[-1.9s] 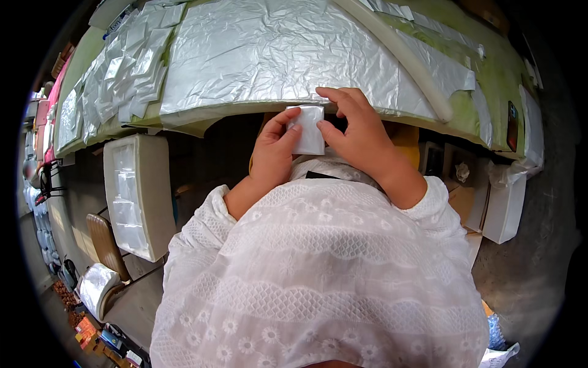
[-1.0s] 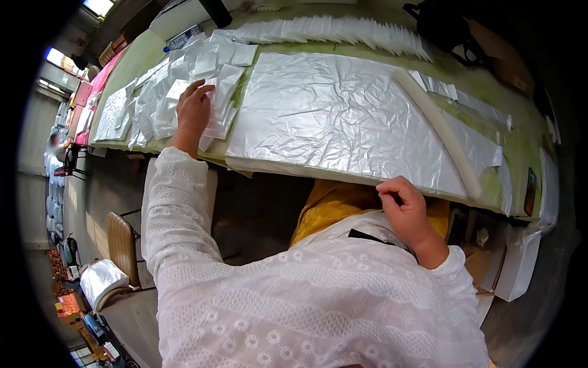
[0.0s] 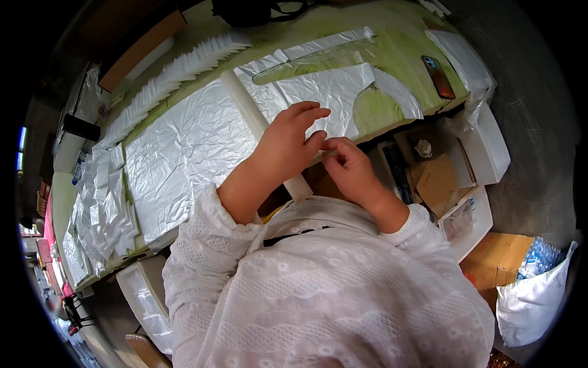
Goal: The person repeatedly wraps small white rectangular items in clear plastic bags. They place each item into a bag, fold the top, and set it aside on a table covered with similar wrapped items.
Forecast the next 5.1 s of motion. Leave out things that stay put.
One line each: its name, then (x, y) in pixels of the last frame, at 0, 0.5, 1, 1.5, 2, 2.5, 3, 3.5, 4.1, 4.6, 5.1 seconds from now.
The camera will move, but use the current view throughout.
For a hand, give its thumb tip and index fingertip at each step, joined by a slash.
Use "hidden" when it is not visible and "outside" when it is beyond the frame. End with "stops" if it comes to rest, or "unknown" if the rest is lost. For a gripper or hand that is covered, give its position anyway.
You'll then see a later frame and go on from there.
thin white plastic apron: (225, 143) (272, 109) (274, 106) (293, 95) (244, 139) (284, 131) (287, 108) (270, 113) (289, 104) (233, 133) (232, 145)
left hand: (321, 134)/(327, 113) (332, 129)/(328, 122) (326, 122)/(322, 123) (304, 90)/(293, 88) (227, 113)/(226, 114) (316, 69)/(304, 82) (334, 146)/(328, 130) (322, 129)/(319, 131) (316, 116)/(307, 108) (197, 135)/(184, 125) (183, 142)/(186, 141)
right hand: (324, 160)/(320, 147) (350, 168)/(346, 161) (360, 162)/(356, 153) (317, 117)/(308, 92) (331, 100)/(333, 77) (307, 100)/(309, 77) (419, 64)/(426, 56) (362, 153)/(362, 136) (331, 91)/(337, 75) (348, 82)/(353, 67) (343, 93)/(343, 80)

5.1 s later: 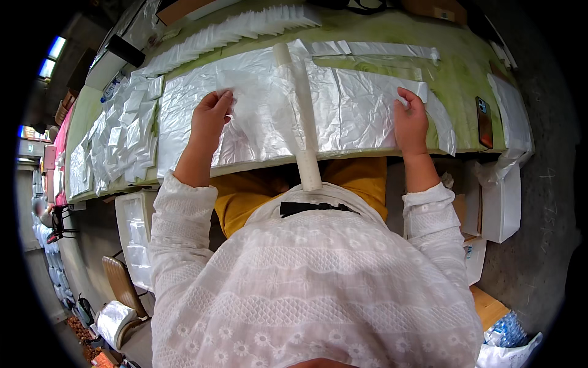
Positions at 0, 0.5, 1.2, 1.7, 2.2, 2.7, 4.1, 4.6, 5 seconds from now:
long white foam tube: (299, 115) (299, 115) (299, 115) (299, 115) (299, 115) (299, 115) (287, 113) (272, 115) (264, 117)
thin white plastic apron: (271, 110) (337, 102) (337, 99) (332, 97) (350, 102) (362, 91) (272, 79) (256, 88) (262, 88)
left hand: (229, 93)/(231, 92) (362, 42)/(362, 39) (368, 136)/(366, 130) (369, 135)/(364, 131) (348, 103)/(345, 101) (367, 107)/(354, 78) (280, 111)/(284, 80) (278, 136)/(282, 122) (269, 143)/(274, 130)
right hand: (394, 102)/(399, 91) (342, 110)/(346, 107) (388, 135)/(386, 133) (377, 139)/(388, 125) (373, 149)/(373, 135) (375, 91)/(388, 58) (306, 181)/(298, 167) (298, 128)/(292, 108) (334, 52)/(353, 47)

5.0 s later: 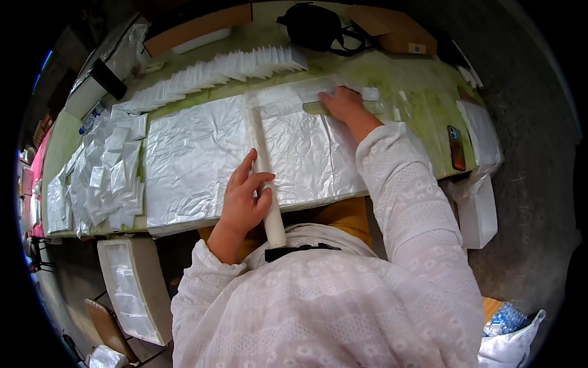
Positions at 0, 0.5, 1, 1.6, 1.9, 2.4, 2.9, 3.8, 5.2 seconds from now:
long white foam tube: (263, 167) (263, 166) (269, 165) (242, 171) (190, 174) (153, 168) (247, 174) (324, 189) (302, 124)
thin white plastic apron: (253, 133) (254, 139) (257, 133) (228, 148) (185, 162) (152, 154) (237, 152) (223, 135) (258, 180)
left hand: (265, 191)/(270, 178) (265, 191)/(271, 178) (270, 189)/(274, 173) (250, 188)/(241, 177) (196, 203)/(195, 182) (160, 185)/(143, 163) (253, 177)/(227, 153) (237, 164)/(234, 135) (247, 221)/(261, 196)
right hand: (319, 95)/(335, 89) (354, 119)/(356, 98) (308, 125)/(309, 96) (262, 221)/(253, 218) (285, 233)/(275, 232) (293, 231)/(284, 231) (271, 242)/(269, 203) (380, 247)/(370, 221) (281, 213)/(267, 202)

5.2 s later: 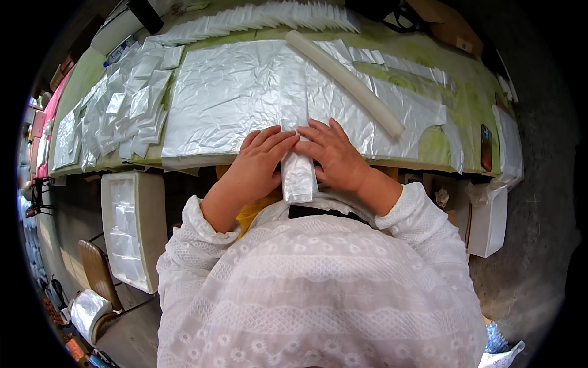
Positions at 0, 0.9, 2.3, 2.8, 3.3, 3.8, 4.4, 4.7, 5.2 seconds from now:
long white foam tube: (347, 81) (347, 81) (347, 81) (347, 81) (347, 81) (347, 81) (351, 80) (343, 107) (337, 114)
thin white plastic apron: (295, 124) (278, 100) (306, 123) (304, 128) (294, 171) (134, 94) hidden hidden hidden
left hand: (274, 166)/(296, 140) (286, 131)/(274, 119) (290, 133)/(285, 133) (310, 148)/(308, 116) (289, 177)/(286, 160) (128, 102)/(133, 89) (171, 88)/(176, 80) (339, 131)/(348, 105) (344, 150)/(354, 128)
right hand: (311, 163)/(299, 149) (296, 108)/(302, 113) (318, 132)/(325, 135) (316, 130)/(315, 110) (312, 172)/(302, 149) (322, 163)/(317, 150) (384, 143)/(386, 123) (352, 177)/(364, 145) (426, 149)/(442, 136)

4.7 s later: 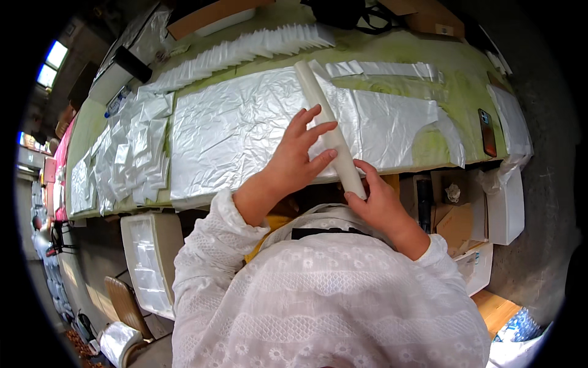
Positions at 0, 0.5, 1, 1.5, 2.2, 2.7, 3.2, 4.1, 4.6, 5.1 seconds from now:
long white foam tube: (331, 127) (326, 135) (336, 136) (336, 136) (323, 136) (295, 143) (290, 142) (207, 154) (181, 150) (205, 148)
thin white plastic apron: (289, 110) (289, 110) (370, 123) (277, 120) (292, 105) (280, 110) (274, 110) (206, 133) (184, 134) (200, 123)
left hand: (327, 153)/(331, 127) (338, 169)/(344, 146) (352, 158)/(351, 119) (224, 118)/(223, 114) (310, 140)/(306, 116) (306, 158)/(301, 132) (297, 164)/(279, 124) (209, 173)/(200, 150) (198, 167)/(176, 148) (195, 139)/(207, 128)
right hand: (349, 195)/(357, 161) (422, 152)/(436, 135) (420, 103)/(423, 101) (368, 164)/(369, 145) (328, 211)/(325, 198) (326, 176)/(323, 155) (307, 109)/(311, 83) (322, 207)/(316, 204) (333, 206)/(328, 201) (331, 201)/(325, 194)

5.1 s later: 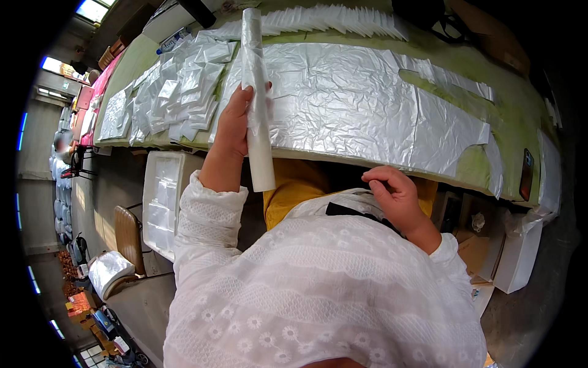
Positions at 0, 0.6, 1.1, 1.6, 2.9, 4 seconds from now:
long white foam tube: (256, 101) (342, 114) (366, 132) (356, 120) (404, 108) (404, 108)
thin white plastic apron: (254, 78) (338, 81) (296, 37) (323, 106) (335, 132) (335, 104)
left hand: (249, 89)/(263, 82) (356, 107)/(326, 81) (318, 52)/(302, 36) (327, 124)/(327, 116) (297, 193)/(319, 179) (350, 150)/(341, 105)
right hand: (370, 186)/(366, 177) (342, 180)/(349, 152) (415, 231)/(405, 210) (401, 168)/(412, 156) (342, 162)/(330, 153) (347, 132)/(353, 119)

